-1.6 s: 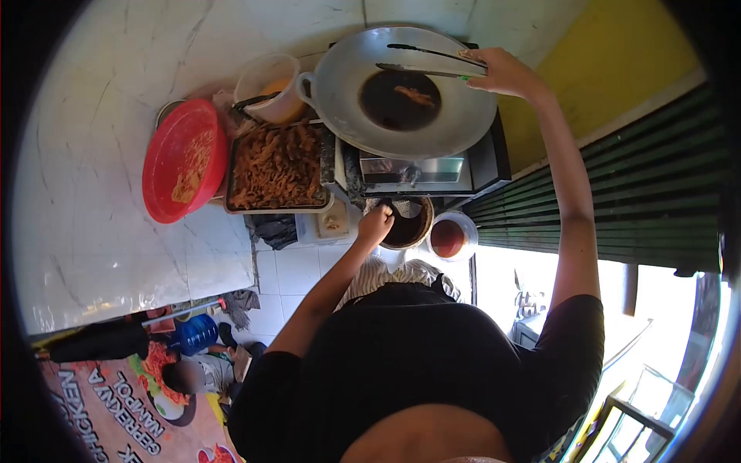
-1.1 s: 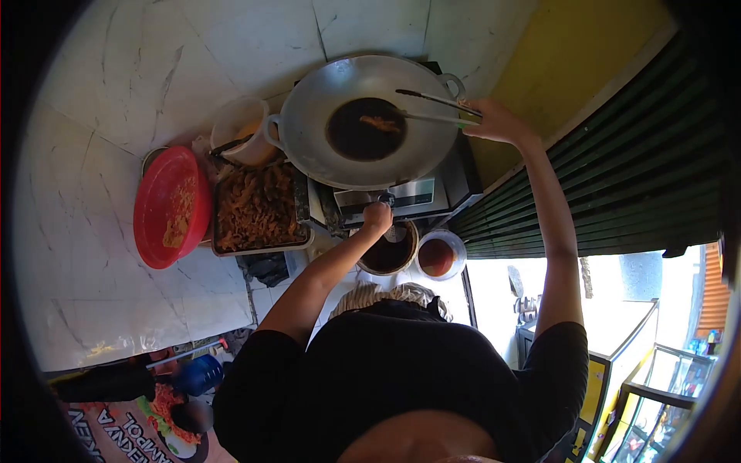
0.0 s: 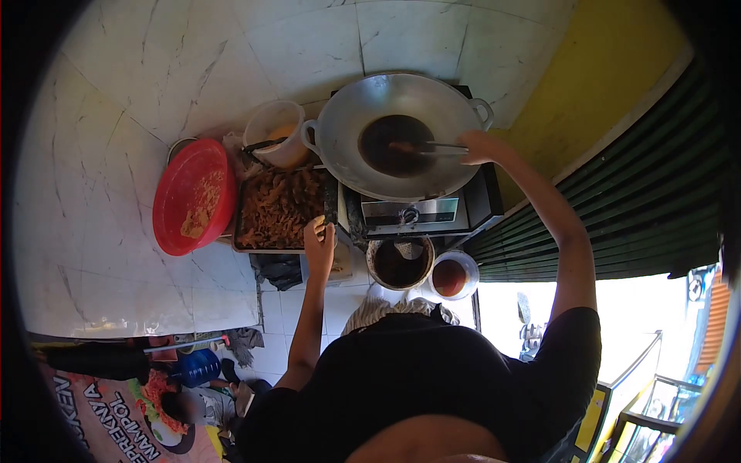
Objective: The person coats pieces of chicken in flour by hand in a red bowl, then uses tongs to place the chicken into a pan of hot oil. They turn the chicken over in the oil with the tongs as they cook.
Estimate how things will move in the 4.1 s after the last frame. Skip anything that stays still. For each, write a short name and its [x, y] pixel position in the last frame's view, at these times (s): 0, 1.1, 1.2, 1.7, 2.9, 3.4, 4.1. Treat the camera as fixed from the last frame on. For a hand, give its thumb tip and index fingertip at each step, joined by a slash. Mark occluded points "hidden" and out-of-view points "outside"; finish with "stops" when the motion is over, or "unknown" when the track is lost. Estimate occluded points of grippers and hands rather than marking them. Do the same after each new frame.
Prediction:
metal tongs with green grips: [440, 149] [447, 158] [447, 159] [448, 152] [296, 190] [308, 145] [356, 185]
golden fried chicken piece: [403, 147] [402, 156] [403, 160] [405, 150] [289, 215] hidden hidden
left hand: [332, 226]/[322, 219] [336, 221]/[324, 211] [336, 221]/[324, 211] [337, 221]/[325, 212] [343, 357]/[341, 358] [331, 314]/[326, 310] [327, 354]/[320, 349]
right hand: [463, 162]/[461, 148] [476, 169]/[465, 150] [476, 168]/[466, 149] [480, 168]/[471, 148] [316, 171]/[307, 167] [345, 138]/[326, 129] [378, 223]/[384, 198]

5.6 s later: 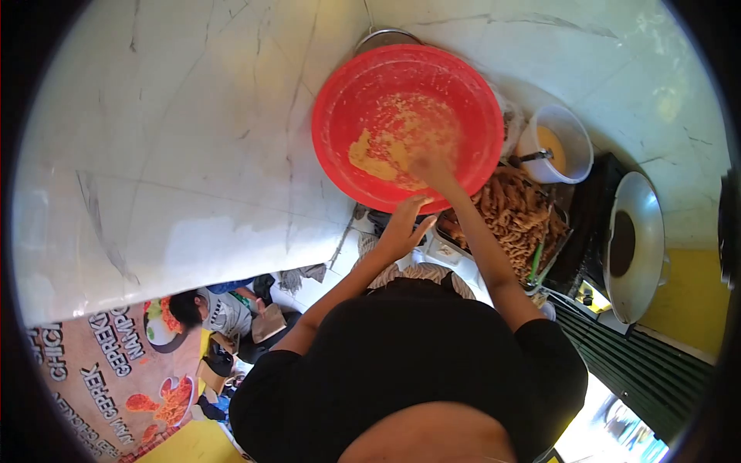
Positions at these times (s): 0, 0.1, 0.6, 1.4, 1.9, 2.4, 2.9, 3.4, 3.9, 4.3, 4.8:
flour-coated chicken piece: [397, 154] [397, 154] [375, 163] [363, 169] [367, 165] [372, 141] [410, 126] [417, 128] [407, 124] [397, 127] [399, 117]
left hand: [428, 216]/[424, 199] [407, 196]/[407, 183] [340, 137]/[341, 131] [340, 140]/[339, 137] [340, 139]/[337, 137] [353, 131]/[350, 126] [414, 126]/[419, 124] [406, 114]/[418, 112] [404, 116]/[400, 101] [398, 121]/[390, 97] [395, 113]/[385, 92]
right hand: [411, 167]/[418, 165] [397, 158]/[406, 151] [383, 159]/[384, 156] [366, 167]/[367, 171] [372, 177]/[377, 170] [380, 144]/[375, 143] [416, 143]/[422, 132] [425, 150]/[415, 146] [417, 148]/[407, 149] [399, 140]/[396, 138] [412, 117]/[409, 115]

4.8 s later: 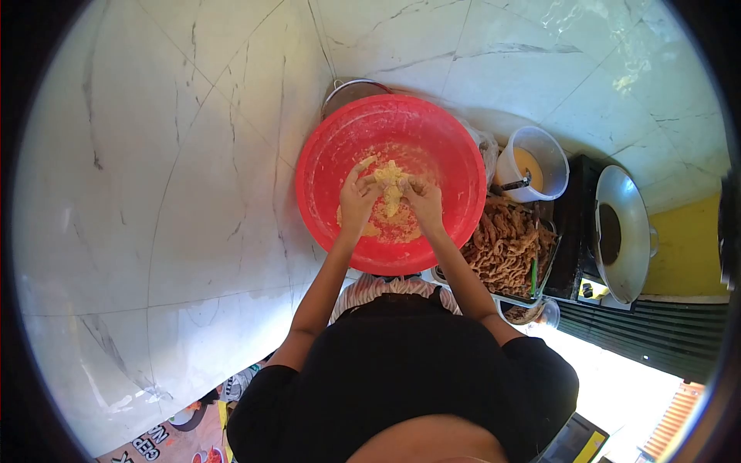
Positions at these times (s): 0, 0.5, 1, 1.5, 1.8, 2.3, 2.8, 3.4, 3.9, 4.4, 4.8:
flour-coated chicken piece: [391, 185] [395, 178] [399, 180] [394, 188] [389, 188] [391, 195] [405, 192] [607, 270] [603, 263] [600, 246] [602, 246]
left hand: [386, 181]/[371, 159] [387, 174]/[373, 152] [399, 196]/[402, 192] [398, 202]/[398, 205] [397, 193]/[400, 192] [389, 182]/[392, 175] [373, 166]/[384, 165] [420, 216]/[423, 214] [491, 222]/[468, 197] stops
right hand: [403, 181]/[397, 177] [403, 171]/[396, 171] [407, 169]/[403, 166] [407, 189]/[399, 181] [404, 202]/[396, 197] [399, 219]/[391, 216] [413, 215]/[409, 210] [607, 292]/[602, 287] [609, 267]/[611, 260] [604, 256]/[603, 253] [629, 255]/[628, 251]

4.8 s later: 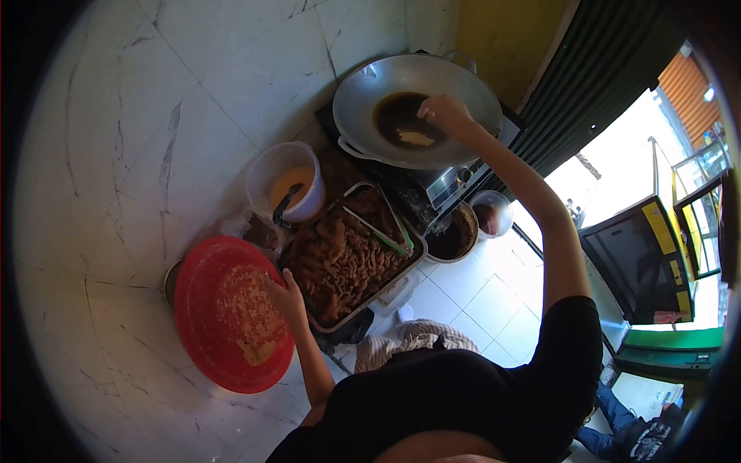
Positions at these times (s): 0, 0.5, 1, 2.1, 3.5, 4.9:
flour-coated chicken piece: [258, 351] [258, 351] [258, 351] [256, 352] [258, 342] [225, 323]
left hand: [285, 270]/[265, 273] [275, 319]/[267, 315] [216, 379]/[212, 375] [213, 366]/[206, 362] [211, 368]/[205, 364] [210, 325]/[214, 315]
right hand: [429, 116]/[424, 114] [331, 309]/[326, 304] [238, 344]/[236, 343] [249, 350]/[245, 345] [246, 334]/[243, 326] [240, 336]/[240, 333]

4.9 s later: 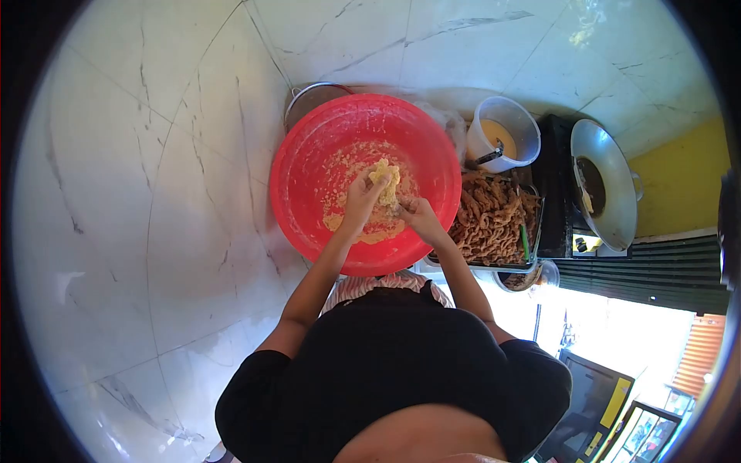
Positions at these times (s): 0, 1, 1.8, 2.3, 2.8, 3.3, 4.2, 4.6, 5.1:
flour-coated chicken piece: [386, 182] [351, 203] [353, 233] [342, 245] [337, 195] [352, 184] [364, 191] [367, 199] [356, 196]
left hand: [383, 172]/[388, 167] [337, 188]/[333, 180] [307, 216]/[300, 209] [308, 216]/[302, 210] [332, 191]/[328, 182] [359, 190]/[344, 168] [369, 198]/[356, 176] [363, 195]/[368, 194] [349, 185]/[352, 181]
right hand: [392, 207]/[384, 203] [365, 206]/[359, 204] [358, 229]/[349, 227] [349, 244]/[343, 238] [361, 201]/[351, 192] [375, 201]/[364, 200] [378, 186]/[373, 184] [378, 193]/[375, 182] [373, 212]/[364, 205]

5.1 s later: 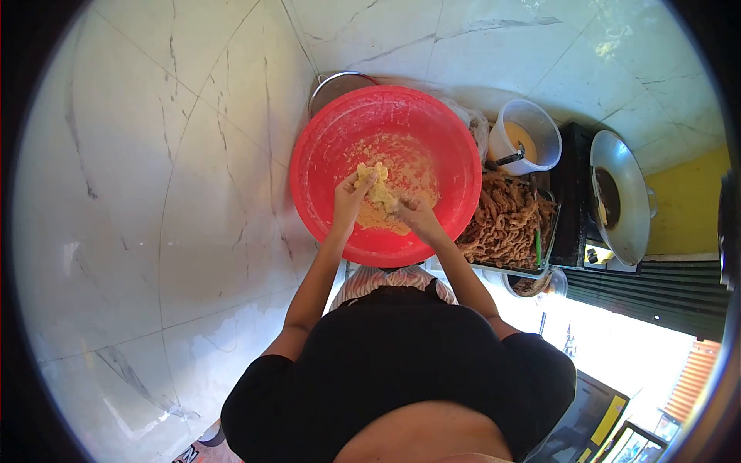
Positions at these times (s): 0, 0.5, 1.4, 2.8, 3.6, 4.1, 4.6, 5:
metal tongs with green grips: [541, 235] [541, 235] [541, 235] [541, 235] [540, 222] [542, 218] [559, 250] [564, 300]
flour-coated chicken piece: [377, 185] [376, 185] [403, 175] [596, 213] stops
left hand: [371, 173]/[375, 169] [360, 163]/[358, 150] [364, 154]/[376, 152] [489, 195]/[479, 181] [491, 200]/[484, 182] unknown
right hand: [393, 203]/[384, 195] [396, 197]/[387, 191] [412, 194]/[405, 189] [604, 222]/[602, 218] [532, 246]/[557, 236] [535, 243]/[545, 239] [547, 278]/[564, 271] [550, 330]/[558, 321]

